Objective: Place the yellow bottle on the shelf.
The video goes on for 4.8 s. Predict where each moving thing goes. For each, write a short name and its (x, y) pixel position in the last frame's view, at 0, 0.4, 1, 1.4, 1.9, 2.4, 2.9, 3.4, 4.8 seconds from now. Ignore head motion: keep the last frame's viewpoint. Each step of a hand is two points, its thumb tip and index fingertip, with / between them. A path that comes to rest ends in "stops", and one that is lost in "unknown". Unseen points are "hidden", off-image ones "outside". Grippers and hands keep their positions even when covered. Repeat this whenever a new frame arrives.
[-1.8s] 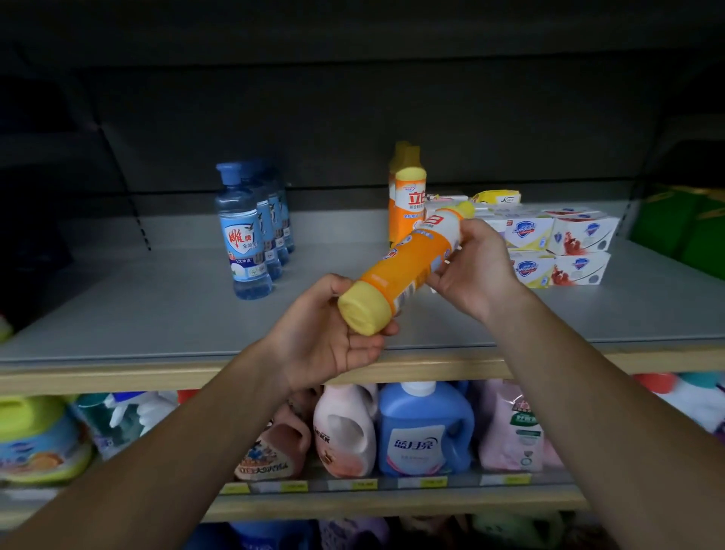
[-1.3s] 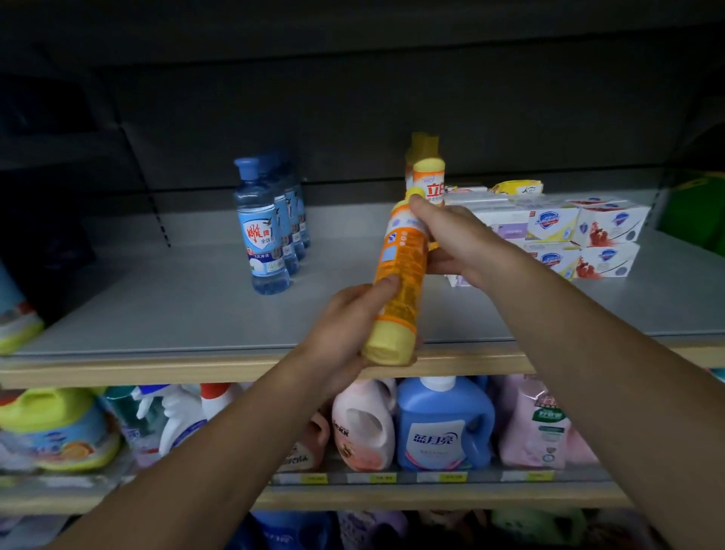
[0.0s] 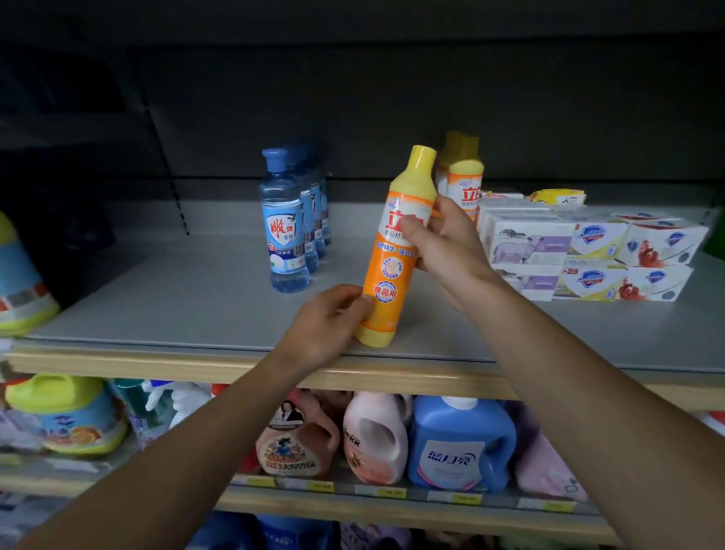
yellow dish soap bottle with orange label: (398, 249) (382, 232) (355, 205) (344, 193) (340, 189) (346, 174) stops
yellow dish soap bottle with orange label: (464, 191) (464, 191) (464, 191) (464, 191) (464, 191) (464, 191) (464, 191) (462, 209) (416, 255)
left hand: (367, 292)/(373, 297) (302, 313)/(288, 304) (273, 300)/(255, 301) (273, 299)/(260, 286) (273, 300)/(261, 283) (272, 302)/(260, 287) (374, 294)/(370, 272) (476, 205)/(457, 189) (408, 159)/(408, 182)
right hand: (401, 214)/(415, 198) (370, 246)/(389, 215) (354, 253)/(368, 236) (344, 236)/(356, 222) (341, 229)/(353, 213) (362, 282)/(373, 266) (472, 320)/(480, 303) (486, 320)/(496, 316) (442, 277)/(406, 289)

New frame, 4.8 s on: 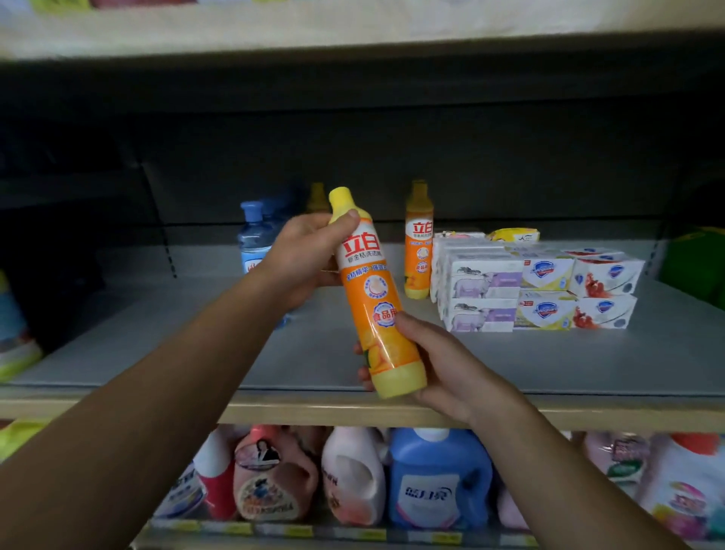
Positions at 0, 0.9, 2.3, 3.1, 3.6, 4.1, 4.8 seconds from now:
yellow dish soap bottle with orange label: (374, 295) (341, 287) (350, 276) (335, 270) (324, 252) (323, 247) (318, 241)
left hand: (358, 214)/(362, 232) (286, 214)/(336, 231) (352, 238)/(342, 227) (341, 243)/(324, 214) (321, 227)/(311, 218) (331, 208)/(319, 202) (317, 209)/(312, 183)
right hand: (388, 317)/(362, 328) (379, 337)/(358, 335) (385, 357)/(392, 320) (367, 335)/(378, 319) stops

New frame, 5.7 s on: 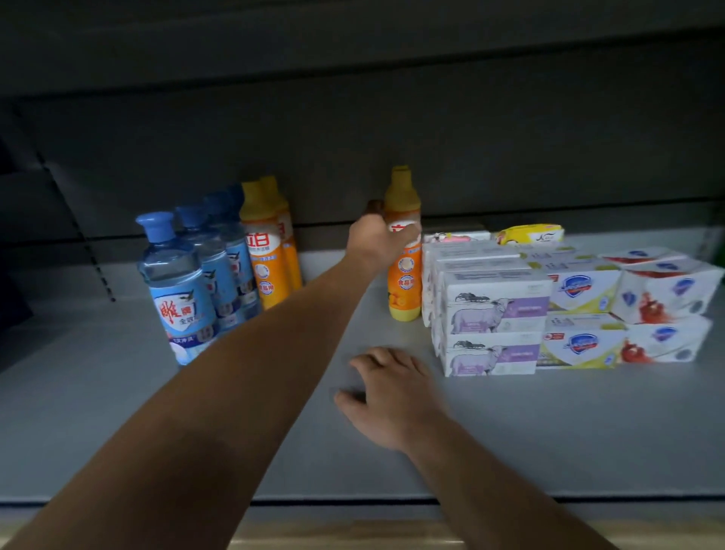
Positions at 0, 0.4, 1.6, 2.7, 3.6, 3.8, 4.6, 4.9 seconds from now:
yellow dish soap bottle with orange label: (403, 246) (363, 252) (278, 411) (229, 373) (244, 361) (243, 345) (269, 304) (259, 283)
left hand: (417, 226)/(399, 228) (370, 234)/(349, 223) (214, 495)/(278, 446) (180, 422)/(280, 434) (209, 389)/(274, 413) (215, 390)/(248, 404) (183, 431)/(178, 415) (185, 429)/(180, 406)
right hand: (338, 388)/(348, 357) (339, 388)/(350, 356) (308, 231)/(323, 268) (280, 275)/(274, 294) (263, 297)/(271, 303) (236, 303)/(264, 284) (269, 382)/(304, 340) (264, 339)/(288, 315)

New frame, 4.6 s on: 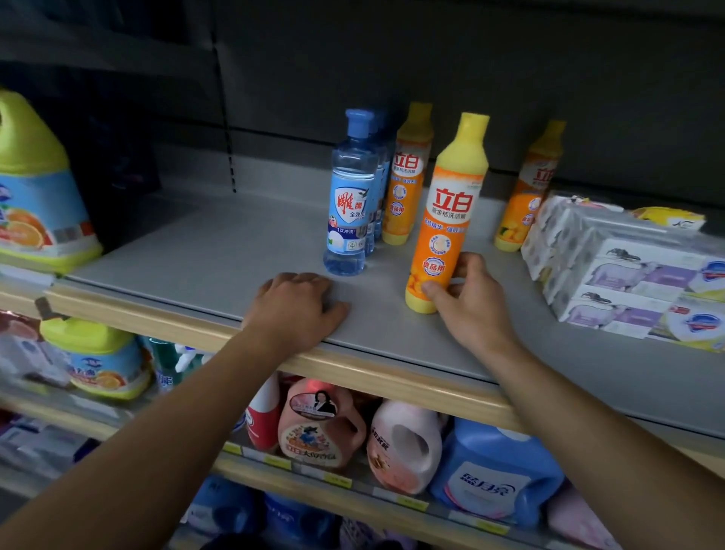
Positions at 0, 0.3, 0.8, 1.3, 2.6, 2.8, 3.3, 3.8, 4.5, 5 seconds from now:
yellow dish soap bottle with orange label: (447, 215) (421, 199) (404, 186) (404, 185) (403, 191) stops
yellow dish soap bottle with orange label: (530, 188) (530, 188) (530, 188) (530, 188) (530, 188) (530, 188) (522, 186) (522, 209) (585, 302) (547, 332)
left hand: (345, 302)/(326, 292) (345, 301)/(328, 286) (346, 300)/(330, 282) (347, 302)/(331, 282) (533, 230)/(510, 222) (535, 219)/(509, 214) (525, 223)/(500, 215) (525, 252)/(503, 243) (612, 334)/(596, 349) (604, 331)/(570, 355)
right hand: (420, 282)/(448, 258) (404, 250)/(422, 237) (389, 236)/(409, 223) (389, 236)/(408, 222) (626, 353)/(643, 345) (627, 352)/(642, 344) (627, 350)/(643, 337) (627, 354)/(641, 344) (609, 210)/(588, 223) (555, 248)/(529, 268)

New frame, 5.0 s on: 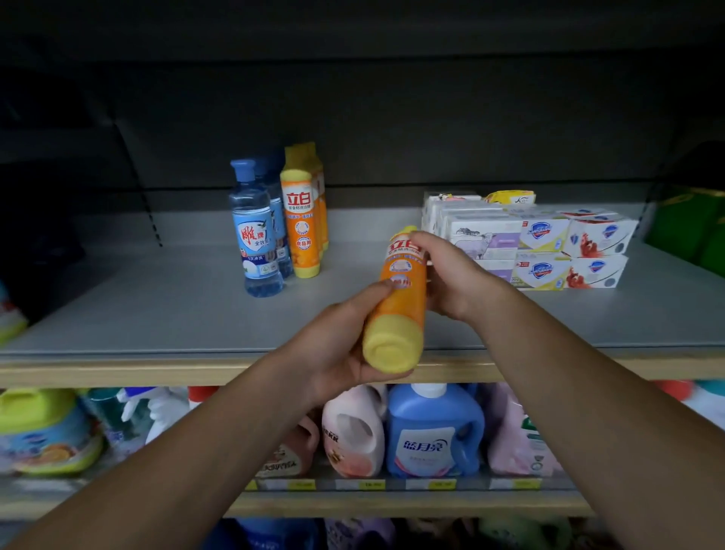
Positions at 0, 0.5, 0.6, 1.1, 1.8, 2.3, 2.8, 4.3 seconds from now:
yellow dish soap bottle with orange label: (399, 298) (371, 288) (366, 292) (360, 258) (342, 270) (342, 251) (341, 242) (294, 222)
left hand: (405, 284)/(411, 309) (360, 280)/(410, 322) (349, 280)/(417, 326) (356, 292)/(356, 299) (346, 286)/(343, 287) (326, 316)/(317, 292) (276, 324)/(252, 335) (273, 324)/(260, 320)
right hand: (401, 237)/(392, 256) (389, 201)/(370, 222) (392, 204)/(366, 220) (351, 179)/(365, 189) (343, 201)/(349, 205) (324, 219)/(339, 179) (332, 307)/(349, 270) (291, 279)/(307, 268)

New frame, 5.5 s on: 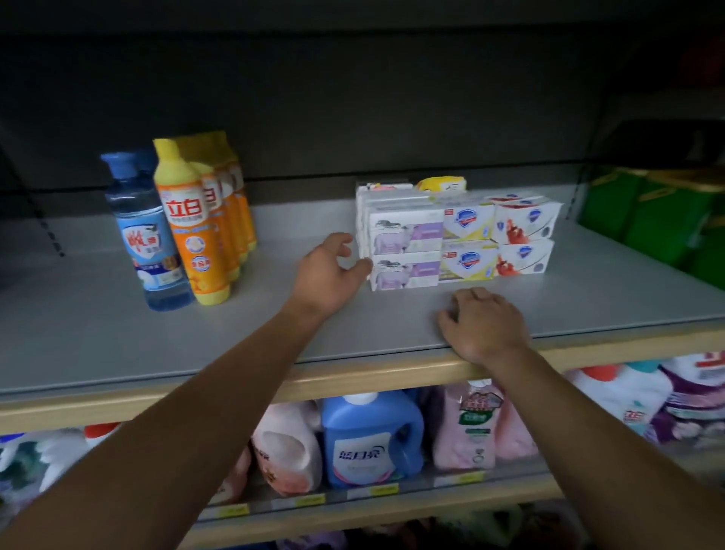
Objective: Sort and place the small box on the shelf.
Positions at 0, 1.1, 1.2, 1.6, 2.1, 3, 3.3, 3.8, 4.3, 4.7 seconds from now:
small white and purple soap box: (407, 231) (330, 273) (309, 283) (292, 289) (294, 275) (280, 292) (281, 291) (299, 297) (284, 276) (282, 248)
left hand: (367, 259)/(351, 238) (312, 278)/(305, 251) (288, 288)/(286, 266) (260, 279)/(268, 284) (251, 267)/(267, 292) (259, 291)/(260, 280) (262, 292)/(261, 279) (254, 305)/(255, 287) (231, 331)/(231, 317) (234, 332)/(235, 310)
right hand: (440, 309)/(454, 304) (342, 293)/(367, 226) (317, 306)/(329, 231) (303, 308)/(313, 266) (319, 260)/(318, 292) (308, 303)/(308, 270) (305, 303)/(302, 263) (317, 288)/(320, 261) (277, 303)/(279, 253) (285, 255)/(277, 229)

